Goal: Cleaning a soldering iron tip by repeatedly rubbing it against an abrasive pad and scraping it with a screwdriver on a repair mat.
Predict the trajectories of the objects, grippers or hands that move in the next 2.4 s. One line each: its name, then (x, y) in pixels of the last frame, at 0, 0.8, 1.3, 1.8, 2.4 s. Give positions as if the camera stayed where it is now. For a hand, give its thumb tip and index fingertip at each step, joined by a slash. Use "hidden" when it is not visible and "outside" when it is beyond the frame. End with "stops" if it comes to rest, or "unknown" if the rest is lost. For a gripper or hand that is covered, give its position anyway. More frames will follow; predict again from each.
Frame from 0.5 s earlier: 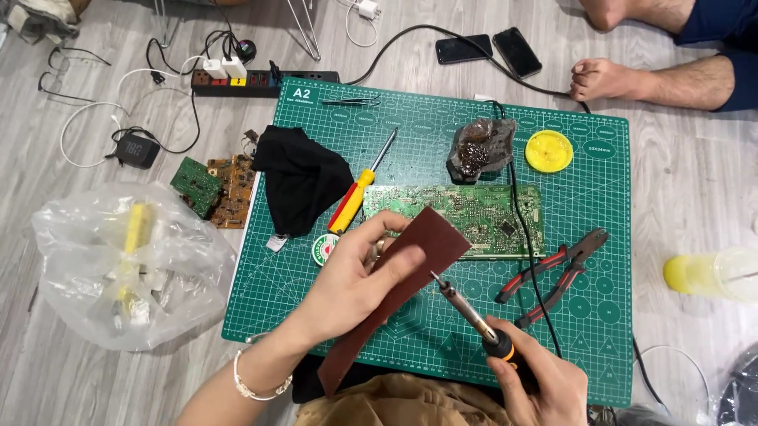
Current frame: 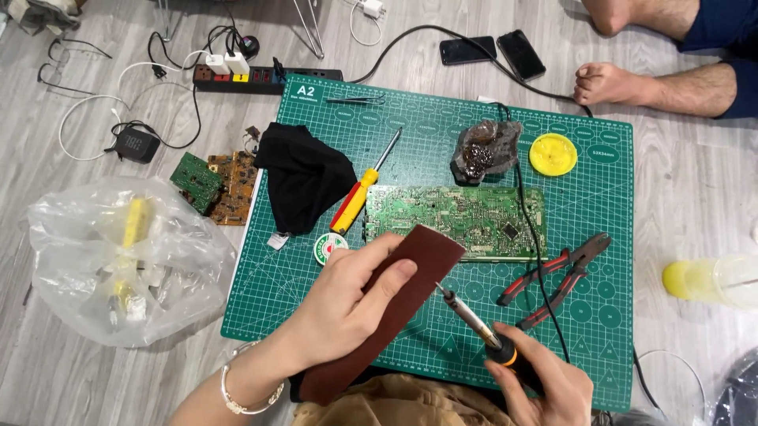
reddish-brown sandpaper strip: (388, 311) (374, 321) (370, 299) (456, 301) (486, 314)
black and orange soldering iron: (499, 346) (498, 334) (482, 352) (450, 319) (434, 324)
left hand: (411, 272)/(427, 261) (401, 273)/(414, 258) (381, 256)/(382, 232) (466, 325)/(475, 307) (434, 309)/(453, 323)
right hand: (488, 369)/(501, 330) (495, 352)/(507, 312) (500, 347)/(471, 351) (464, 327)/(446, 337) (511, 306)/(499, 306)

